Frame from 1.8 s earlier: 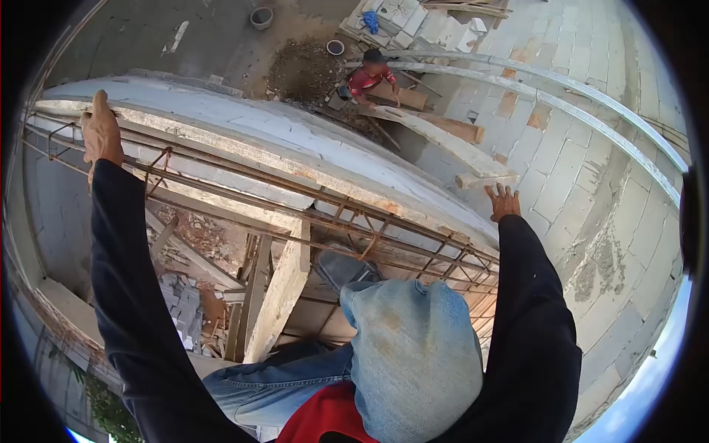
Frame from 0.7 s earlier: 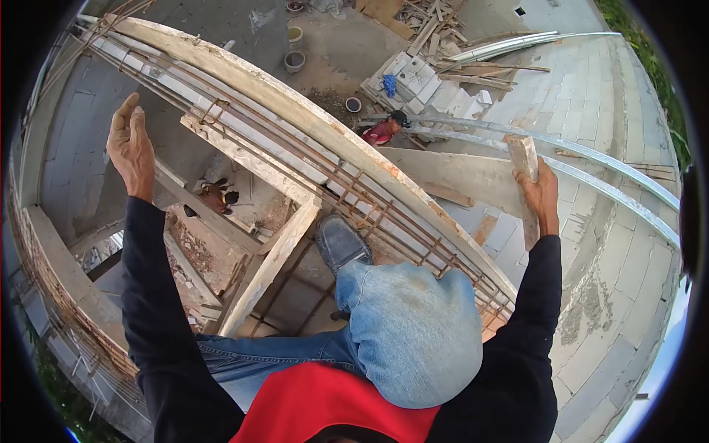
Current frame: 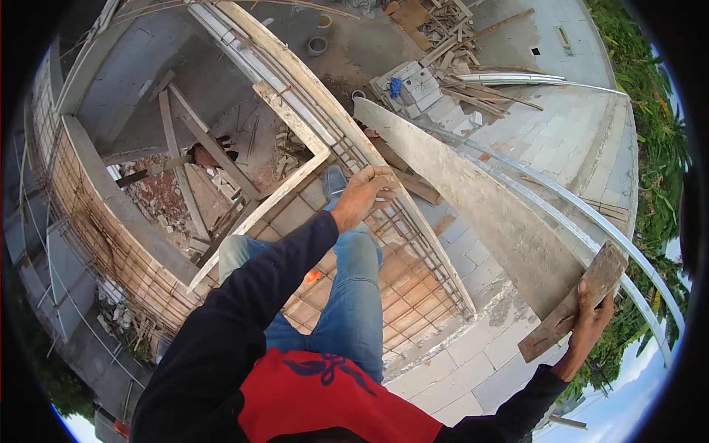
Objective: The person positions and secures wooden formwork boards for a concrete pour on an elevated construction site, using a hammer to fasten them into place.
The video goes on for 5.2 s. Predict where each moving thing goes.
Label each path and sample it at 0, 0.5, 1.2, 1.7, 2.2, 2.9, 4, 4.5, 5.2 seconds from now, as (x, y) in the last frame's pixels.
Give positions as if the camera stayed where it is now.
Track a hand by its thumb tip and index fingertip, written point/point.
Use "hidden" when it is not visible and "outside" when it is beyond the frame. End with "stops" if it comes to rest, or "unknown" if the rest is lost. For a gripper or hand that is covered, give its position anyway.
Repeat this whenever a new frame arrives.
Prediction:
long cement-stained plank: (476, 205) (633, 377) (532, 342) (477, 352) (162, 327) (151, 356) (326, 230) (292, 193) (287, 178)
left hand: (387, 176)/(391, 173) (493, 274)/(506, 279) (463, 337)/(451, 325) (440, 342)/(433, 310) (194, 316)/(239, 300) (167, 344)/(210, 321) (331, 262)/(333, 264) (318, 239)/(317, 246) (307, 219)/(307, 217)

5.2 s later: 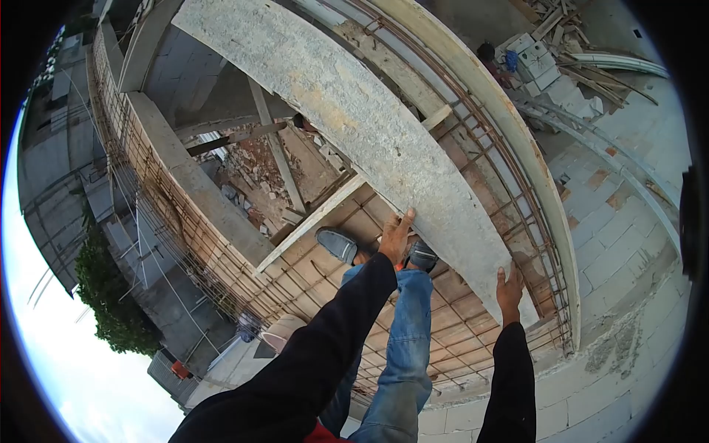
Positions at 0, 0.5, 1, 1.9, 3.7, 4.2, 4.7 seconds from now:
long cement-stained plank: (382, 144) (296, 64) stops
left hand: (412, 210)/(412, 205) (397, 227)/(388, 220) (331, 350)/(331, 344) (269, 401)/(279, 388) (124, 290)/(131, 288) (92, 239)/(96, 237) (60, 174)/(64, 173)
right hand: (500, 268)/(514, 262) (440, 309)/(448, 296) (496, 385)/(499, 375) (315, 431)/(324, 424) (94, 256)/(98, 249) (57, 204)/(61, 200) (63, 170)/(68, 170)

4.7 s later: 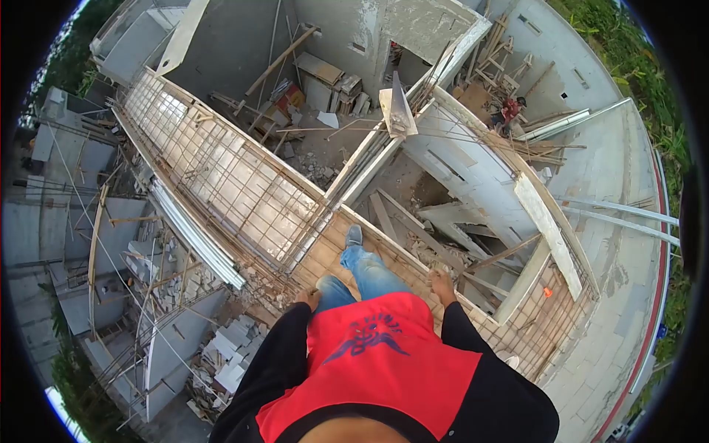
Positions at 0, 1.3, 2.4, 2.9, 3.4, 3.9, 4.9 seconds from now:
hand saw: (400, 105) (396, 109) (423, 275) (398, 276) hidden hidden (399, 284)
short wooden board: (391, 114) (391, 114) (391, 114) (391, 114) (396, 115) (380, 148) (353, 166)
pair of long rebar rods: (366, 128) (366, 128) (381, 153) (364, 138) (361, 129) (361, 128) (387, 162)
left hand: (315, 289)/(314, 290) (348, 132)/(347, 118) (355, 128)/(355, 119) (355, 131)/(352, 121) (354, 131)/(352, 121) (355, 131)/(352, 123) (355, 172)/(356, 167)
right hand: (431, 274)/(430, 274) (385, 135)/(391, 127) (401, 274)/(407, 274) (410, 259)/(417, 262) (401, 130)/(404, 134) (399, 172)/(400, 171) (422, 156)/(417, 154)

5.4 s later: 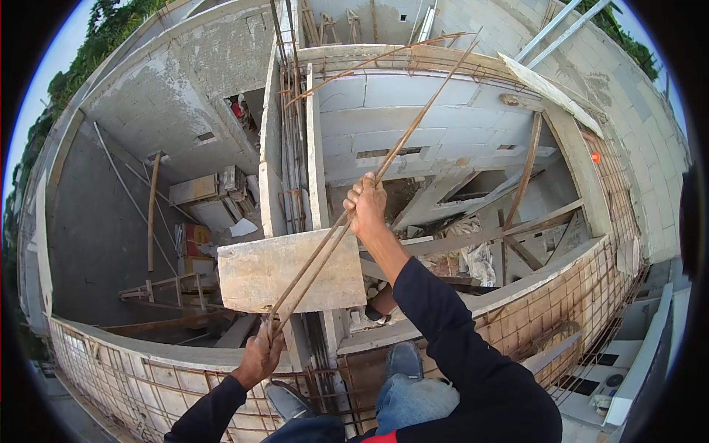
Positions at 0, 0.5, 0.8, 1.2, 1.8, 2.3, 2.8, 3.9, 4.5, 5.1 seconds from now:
pair of long rebar rods: (352, 210) (340, 240) (320, 250) (271, 347) (324, 297) (231, 385) outside outside (176, 426) (185, 435)
left hand: (280, 338)/(277, 326) (265, 357)/(264, 353) (253, 371)/(249, 362) (243, 408)/(235, 392) (248, 421)/(243, 416) (243, 434)/(231, 428) outside outside (223, 442)/(234, 442) outside/(269, 441)
right hand: (370, 171)/(363, 182) (361, 197)/(353, 209) (344, 195)/(338, 212) (314, 244)/(313, 264) (312, 295)/(296, 313) (171, 333)/(175, 352) unknown

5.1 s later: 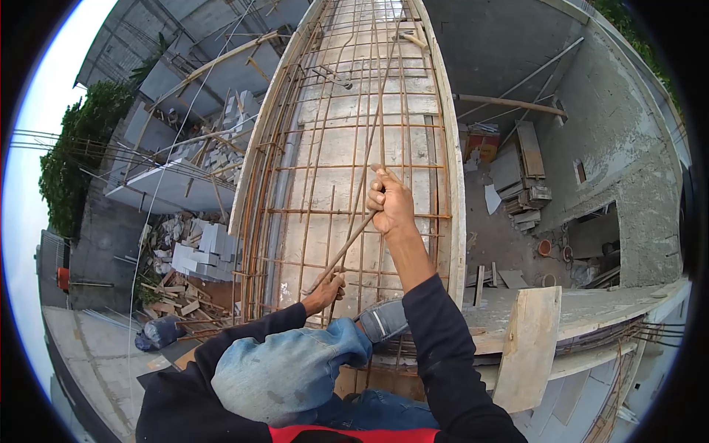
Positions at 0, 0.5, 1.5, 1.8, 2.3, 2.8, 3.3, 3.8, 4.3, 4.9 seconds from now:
pair of long rebar rods: (368, 177) (360, 193) (373, 194) (371, 199) (371, 199) (372, 183) (363, 159) (399, 159) hidden hidden
left hand: (344, 275)/(346, 274) (345, 274)/(346, 275) (346, 259)/(359, 260) (313, 255)/(315, 259) (331, 287)/(318, 271) (366, 209)/(369, 220) (375, 120)/(374, 122) (354, 204)/(357, 206) (380, 186)/(383, 181) (580, 314)/(581, 296)
right hand: (378, 172)/(370, 168) (428, 219)/(426, 216) (346, 284)/(362, 271) (347, 288)/(348, 277) (348, 287)/(349, 279) (344, 292)/(352, 276) (350, 237)/(345, 232) (390, 225)/(394, 216) (529, 319)/(536, 305) outside

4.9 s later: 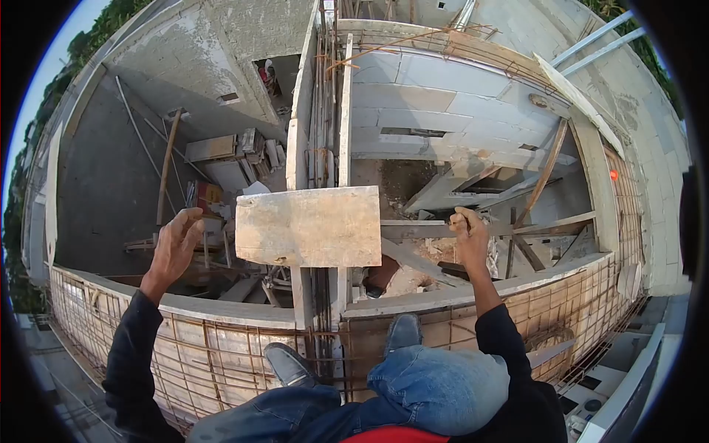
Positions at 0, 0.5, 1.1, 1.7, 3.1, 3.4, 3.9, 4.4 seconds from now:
bunch of bent rusty rebar pieces: (382, 48) (382, 48) (382, 39) outside hidden hidden (637, 350) (560, 330)
left hand: (202, 226)/(199, 214) (348, 139)/(317, 123) (348, 136)/(317, 122) (347, 137)/(319, 123) (344, 140)/(325, 127) (329, 143)/(315, 130) (246, 144)/(246, 136) (178, 199)/(177, 200)
right hand: (459, 217)/(457, 207) (395, 124)/(395, 118) (342, 62)/(347, 61) (426, 4)/outside unknown

